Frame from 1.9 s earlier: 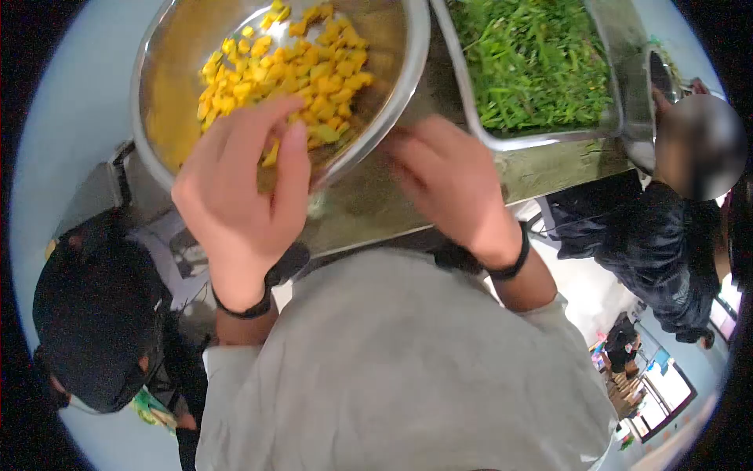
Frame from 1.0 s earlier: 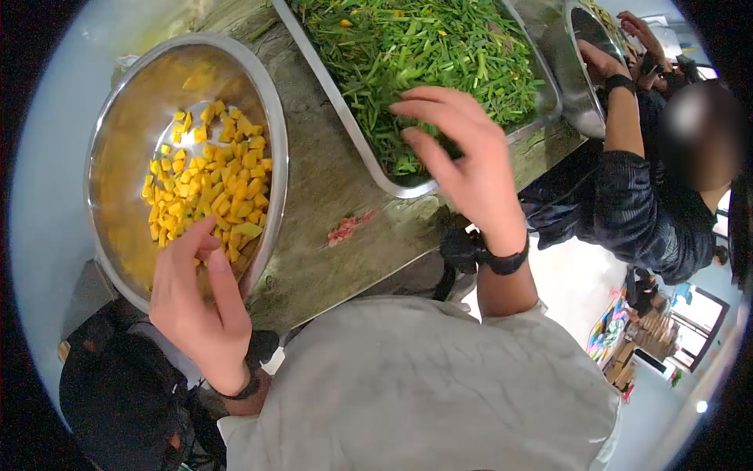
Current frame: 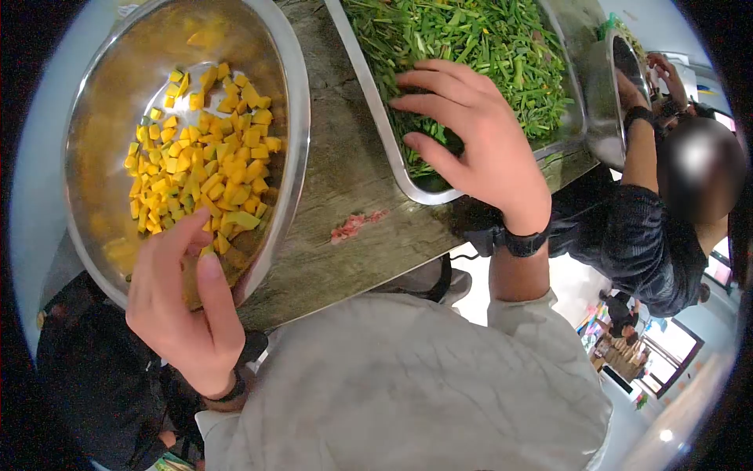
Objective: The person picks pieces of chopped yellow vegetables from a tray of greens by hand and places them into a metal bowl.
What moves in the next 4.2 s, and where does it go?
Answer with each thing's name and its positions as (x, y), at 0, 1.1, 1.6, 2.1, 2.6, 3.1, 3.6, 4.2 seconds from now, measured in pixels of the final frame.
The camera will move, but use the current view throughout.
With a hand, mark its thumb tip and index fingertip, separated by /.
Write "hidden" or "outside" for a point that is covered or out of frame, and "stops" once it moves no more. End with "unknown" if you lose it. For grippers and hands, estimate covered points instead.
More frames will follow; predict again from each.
yellow vegetable piece: hidden (406, 69) (434, 61) (437, 49) hidden hidden hidden hidden
left hand: (200, 253)/(196, 216) (203, 260)/(195, 219) (200, 260)/(195, 219) (209, 262)/(198, 223) (186, 252)/(175, 219) (202, 250)/(184, 215) stops
right hand: (415, 135)/(409, 107) (432, 84)/(446, 83) (434, 72)/(447, 56) (444, 61)/(452, 49) (363, 85)/(362, 29) (339, 117)/(337, 104) (399, 125)/(381, 79) (426, 45)/(426, 34)

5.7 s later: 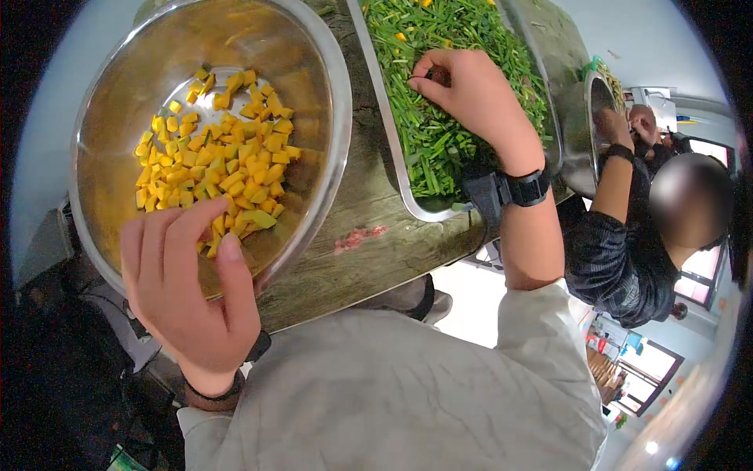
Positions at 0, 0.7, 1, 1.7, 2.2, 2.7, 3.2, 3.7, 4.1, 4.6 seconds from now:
yellow vegetable piece: hidden (420, 82) (420, 82) (420, 82) (435, 80) (453, 78) hidden hidden hidden hidden
left hand: (223, 241)/(213, 205) (226, 239)/(214, 207) (225, 241)/(216, 208) (222, 240)/(185, 172) (226, 241)/(201, 185) (226, 240)/(204, 185) (218, 237)/(159, 164) (224, 237)/(189, 173) (225, 240)/(200, 176) (226, 239)/(204, 181)
right hand: (414, 85)/(423, 81) (448, 76)/(439, 56) (444, 78)/(441, 70) (428, 76)/(432, 62) (427, 102)/(427, 90) (449, 89)/(446, 53) (431, 48)/(427, 25) (448, 123)/(453, 104) (454, 143)/(448, 106) (438, 166)/(438, 130)

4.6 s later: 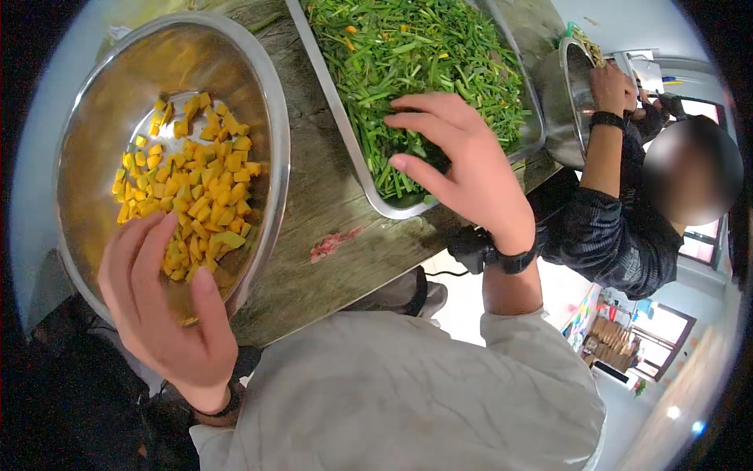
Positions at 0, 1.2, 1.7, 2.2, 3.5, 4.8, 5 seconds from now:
yellow vegetable piece: hidden hidden hidden (397, 85) (397, 85) (375, 82) (380, 78)
left hand: (192, 268)/(162, 218) (180, 266)/(163, 230) (189, 266)/(169, 227) (192, 266)/(173, 228) (418, 355)/(369, 304) (374, 75)/(381, 75) (382, 77)/(394, 72)
right hand: (402, 160)/(398, 122) (398, 129)/(390, 116) (408, 93)/(400, 63) (436, 72)/(437, 78) (415, 96)/(412, 86) (456, 43)/(450, 40) (454, 43)/(449, 41)

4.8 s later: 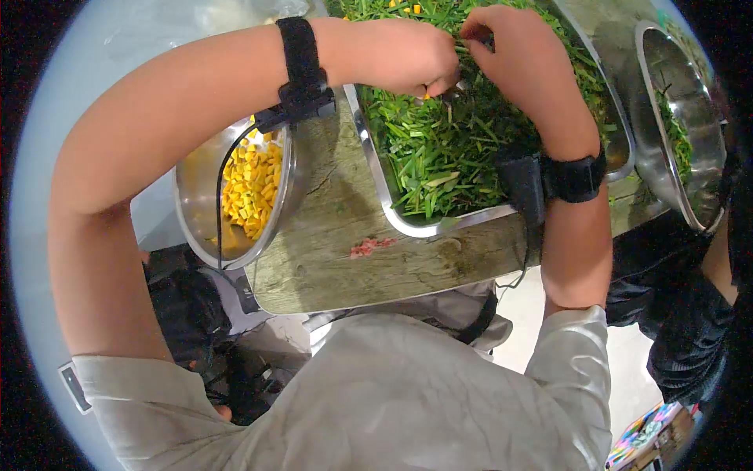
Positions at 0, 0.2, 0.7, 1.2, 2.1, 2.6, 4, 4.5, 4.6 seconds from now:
yellow vegetable piece: (426, 95) (427, 90) (429, 76) (394, 59) hidden hidden hidden hidden hidden
yellow vegetable piece: hidden hidden hidden hidden hidden (458, 87) (383, 35) hidden hidden
left hand: (418, 88)/(425, 88) (422, 90)/(431, 84) (431, 90)/(428, 88) (413, 53)/(423, 68) (219, 150)/(192, 179) (234, 197)/(225, 221) (367, 19)/(394, 33) (221, 198)/(218, 213) (224, 206)/(225, 218)
right hand: (480, 40)/(478, 39) (481, 41)/(481, 40) (479, 42)/(479, 38) (448, 35)/(444, 22) (465, 75)/(458, 64) (474, 86)/(466, 74) (435, 36)/(434, 25) (468, 69)/(437, 56) (463, 68)/(434, 56)

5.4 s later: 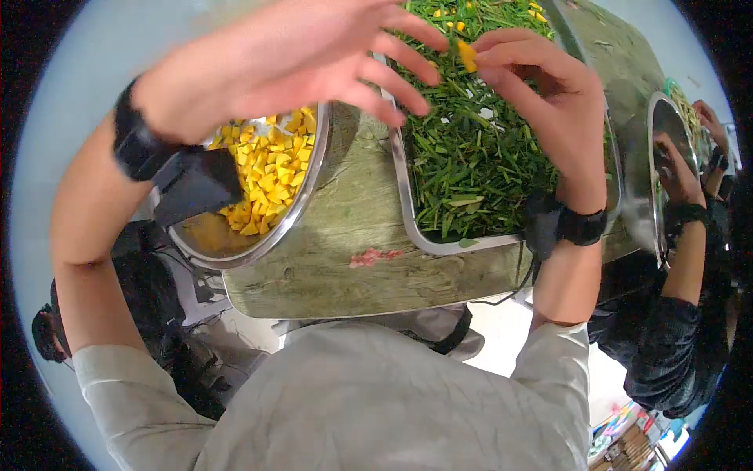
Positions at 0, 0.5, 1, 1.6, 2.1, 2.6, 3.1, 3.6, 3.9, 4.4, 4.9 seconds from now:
yellow vegetable piece: (467, 55) (273, 73) (224, 152) hidden hidden hidden hidden hidden hidden hidden hidden
yellow vegetable piece: (427, 78) (427, 78) (427, 78) (449, 81) (518, 26) (251, 82) hidden hidden hidden hidden hidden
left hand: outside/(461, 50) (297, 31)/(305, 73) (222, 134)/(241, 146) (227, 132)/(250, 139) (399, 14)/(381, 56) (288, 42)/(265, 85) (221, 184)/(215, 195) (225, 191)/(222, 189) (221, 192)/(217, 191) (218, 190)/(215, 190) (217, 186)/(219, 186)
right hand: (487, 71)/(479, 55) (457, 108)/(439, 75) (455, 110)/(441, 87) (457, 84)/(454, 72) (524, 34)/(522, 19) (464, 89)/(446, 86) (454, 99)/(457, 91) (462, 103)/(462, 92) (476, 112)/(467, 94) (482, 94)/(480, 87) (480, 107)/(475, 98)

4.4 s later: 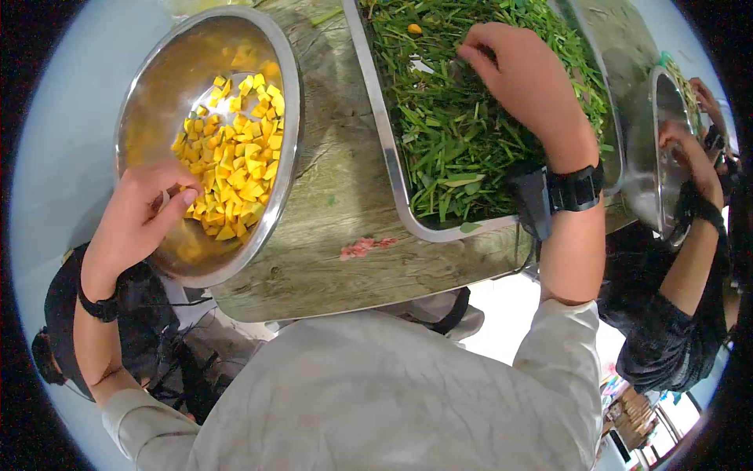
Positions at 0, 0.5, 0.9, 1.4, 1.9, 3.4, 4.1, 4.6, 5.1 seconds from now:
yellow vegetable piece: (414, 28) (414, 28) (414, 28) (414, 28) (414, 28) (414, 28) outside hidden hidden
yellow vegetable piece: hidden hidden hidden hidden (432, 57) (169, 176) hidden hidden hidden
left hand: (185, 196)/(182, 196) (182, 193)/(185, 193) (182, 190)/(183, 186) (179, 195)/(178, 191) (177, 200)/(177, 196) (164, 124)/(185, 155) (142, 151)/(205, 127) (164, 130)/(188, 153) (177, 238)/(179, 235)
right hand: (475, 59)/(472, 52) (473, 74)/(466, 63) (464, 47)/(464, 36) (452, 35)/(452, 26) (444, 56)/(453, 43) outside outside (405, 34)/(388, 19) (404, 49)/(401, 32)

